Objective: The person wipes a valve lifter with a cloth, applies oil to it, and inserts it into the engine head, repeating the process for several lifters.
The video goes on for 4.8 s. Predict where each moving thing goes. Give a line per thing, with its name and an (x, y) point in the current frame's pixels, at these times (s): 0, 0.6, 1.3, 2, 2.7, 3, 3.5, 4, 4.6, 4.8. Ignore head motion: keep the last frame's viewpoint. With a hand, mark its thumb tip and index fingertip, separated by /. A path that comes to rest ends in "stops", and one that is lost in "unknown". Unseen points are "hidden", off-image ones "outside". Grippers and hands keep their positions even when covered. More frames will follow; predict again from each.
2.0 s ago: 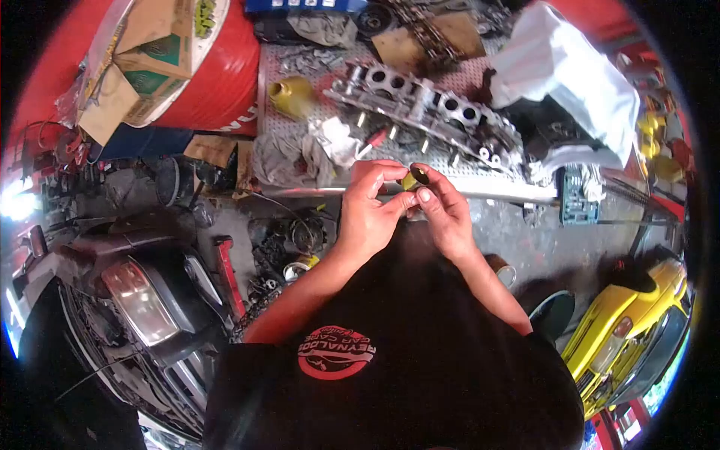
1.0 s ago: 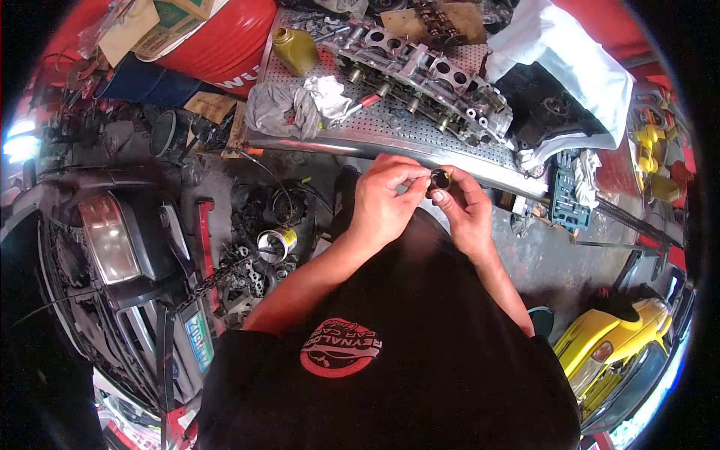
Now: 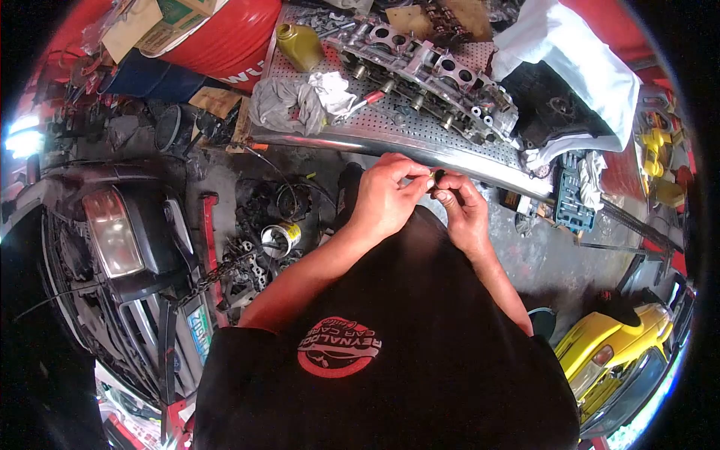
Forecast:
metal valve lifter: (438, 179) (440, 177) (444, 175) (464, 189) (432, 168) (409, 139) (414, 120) (419, 102) (505, 222) (519, 269)
yellow tape strip: (432, 180) (426, 173) (423, 163) (396, 140) hidden hidden hidden hidden hidden hidden
left hand: (424, 179)/(423, 167) (416, 175)/(414, 174) (405, 153)/(403, 151) (373, 135)/(370, 131) (252, 204)/(256, 205) (227, 193)/(224, 198) (382, 106)/(388, 73) (422, 105)/(435, 92) (516, 232)/(519, 217) (531, 269)/(520, 267)
right hand: (436, 193)/(439, 188) (441, 188)/(442, 182) (456, 179)/(444, 168) (487, 194)/(462, 171) (441, 170)/(444, 175) (414, 123)/(415, 137) (394, 74)/(378, 74) (414, 103)/(407, 100) (502, 220)/(498, 215) (522, 277)/(517, 268)

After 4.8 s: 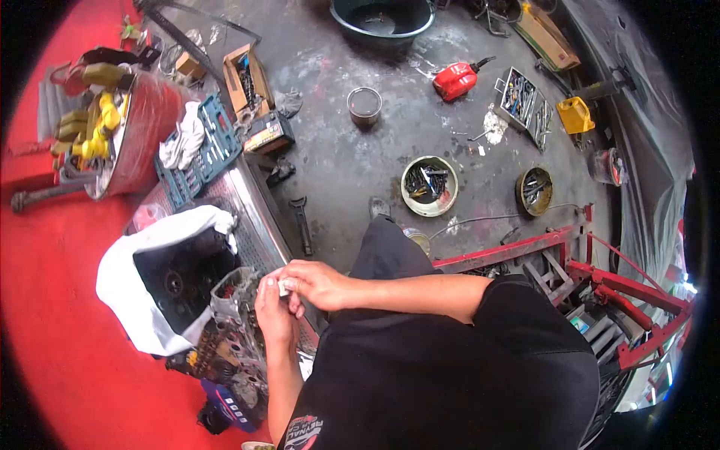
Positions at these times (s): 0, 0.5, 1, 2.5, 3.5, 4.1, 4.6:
metal valve lifter: (282, 288) (332, 235) (289, 278) (306, 401) (281, 337) (293, 352) (285, 353)
left hand: (270, 280)/(282, 273) (327, 240)/(332, 237) (285, 285)/(293, 278) (307, 398)/(307, 404) (284, 335)/(288, 342) (289, 350)/(294, 350) (267, 351)/(271, 353)
right hand: (284, 281)/(284, 286) (340, 225)/(338, 240) (290, 263)/(281, 274) (298, 404)/(306, 401) (274, 339)/(281, 332) (252, 378)/(242, 376) (233, 359)/(228, 357)

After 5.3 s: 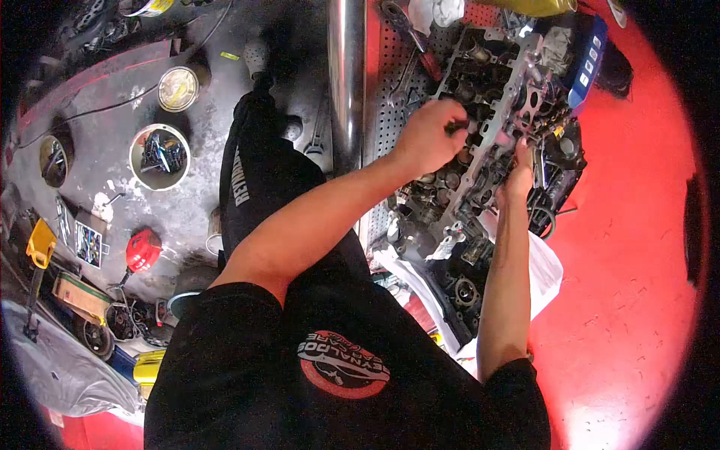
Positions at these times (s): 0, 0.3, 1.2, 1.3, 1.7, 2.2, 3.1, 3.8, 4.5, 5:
left hand: (462, 134)/(462, 119) (467, 143)/(467, 131) (448, 153)/(473, 142) (447, 152)/(473, 142) (449, 154)/(474, 144) (446, 156)/(474, 139) (442, 156)/(471, 143) unknown
right hand: (523, 140)/(516, 133) (525, 140)/(516, 132) (524, 139)/(514, 135) (525, 139)/(515, 137) (522, 140)/(512, 134) (524, 139)/(513, 136) (529, 147)/(507, 156) (566, 173)/(555, 172) (600, 161)/(589, 156) (631, 184)/(636, 181)

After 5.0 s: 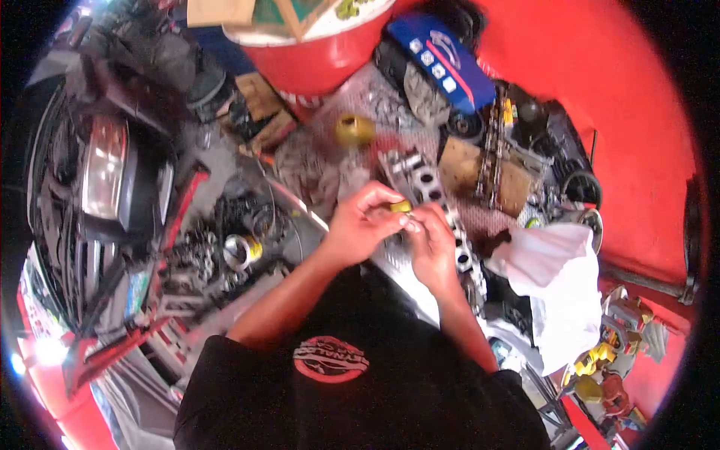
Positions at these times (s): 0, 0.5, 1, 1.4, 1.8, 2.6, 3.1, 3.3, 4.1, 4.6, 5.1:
metal valve lifter: (402, 208) (380, 331) (344, 371) (343, 376) (344, 376) (345, 376) (350, 371) (346, 370) (346, 363) (345, 358) (342, 354)
yellow tape strip: (399, 207) (378, 331) (367, 350) (358, 364) (348, 379) (347, 379) (345, 371) (344, 367) (340, 356) (338, 350) (335, 344)
left hand: (401, 221)/(400, 202) (379, 338)/(377, 326) (336, 371)/(336, 366) (337, 376)/(335, 369) (338, 371)/(335, 368) (340, 371)/(339, 370) (340, 372)/(345, 367) (341, 369)/(340, 364) (335, 353)/(337, 348) (337, 358)/(334, 354) (329, 336)/(331, 336)
right hand: (407, 222)/(408, 215) (388, 339)/(387, 324) (352, 376)/(342, 368) (347, 383)/(338, 375) (351, 381)/(335, 379) (352, 383)/(337, 380) (353, 377)/(350, 376) (353, 378)/(347, 376) (349, 368)/(348, 368) (347, 361)/(349, 355) (353, 360)/(348, 357)

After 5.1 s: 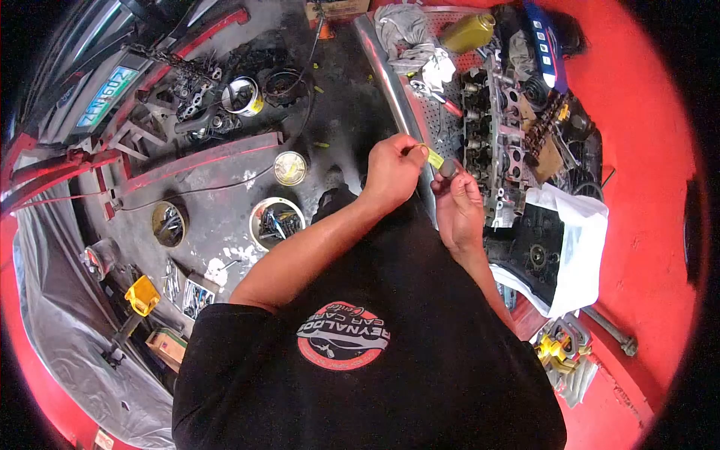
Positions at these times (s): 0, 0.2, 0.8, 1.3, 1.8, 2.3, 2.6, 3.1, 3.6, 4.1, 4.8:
metal valve lifter: (449, 168) (452, 174) (454, 198) (434, 176) (454, 118) (470, 78) (465, 66) (457, 51) (451, 44) (446, 34) (468, 48)
yellow tape strip: (434, 159) (433, 160) (383, 115) (284, 77) hidden hidden hidden hidden hidden hidden hidden
small white cloth: (439, 70) (439, 70) (439, 70) (439, 70) (439, 70) (439, 70) (438, 57) (426, 66) (427, 63) (430, 61) (424, 72)
left hand: (422, 150)/(419, 154) (417, 147)/(414, 150) (366, 109)/(366, 110) (279, 71)/(285, 85) (307, 64)/(305, 61) (430, 50)/(429, 43) (453, 43)/(449, 43) (445, 29)/(442, 27) (437, 34)/(438, 37) (457, 43)/(452, 34) (433, 30)/(432, 29)
right hand: (462, 178)/(454, 174) (466, 179)/(451, 170) (478, 202)/(449, 187) (447, 182)/(438, 179) (463, 115)/(457, 115) (479, 71)/(469, 75) (452, 47)/(439, 42) (449, 45)/(452, 44) (444, 46)/(450, 38) (461, 42)/(452, 39) (465, 44)/(464, 44)

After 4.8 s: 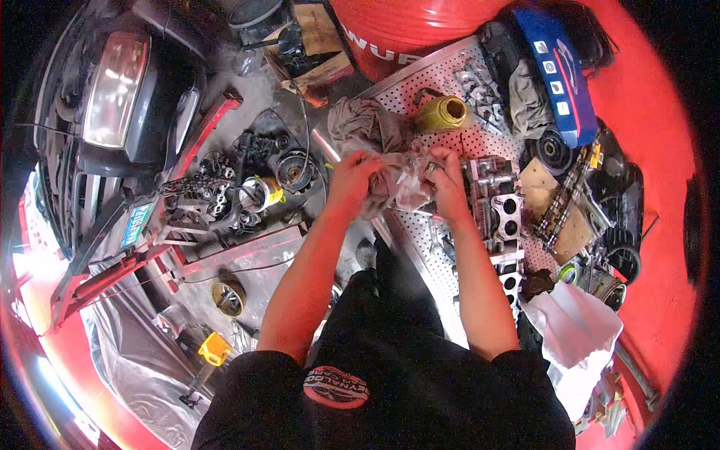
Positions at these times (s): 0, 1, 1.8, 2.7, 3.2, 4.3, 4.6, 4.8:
metal valve lifter: (432, 168) hidden hidden (407, 240) (361, 327) (420, 260) (439, 318) (461, 323)
small white cloth: (402, 182) (411, 178) (410, 168) (421, 170) (421, 170) (421, 170) hidden hidden
left hand: (377, 163)/(379, 155) (398, 177)/(403, 157) (415, 206)/(435, 158) (396, 232)/(394, 217) (359, 337)/(356, 323) (431, 266)/(424, 256) (439, 326)/(444, 313) (455, 331)/(466, 317)
right hand: (426, 164)/(426, 161) (434, 152)/(417, 149) (430, 167)/(418, 174) (423, 227)/(405, 230) (365, 324)/(360, 321) (518, 232)/(527, 228) stops

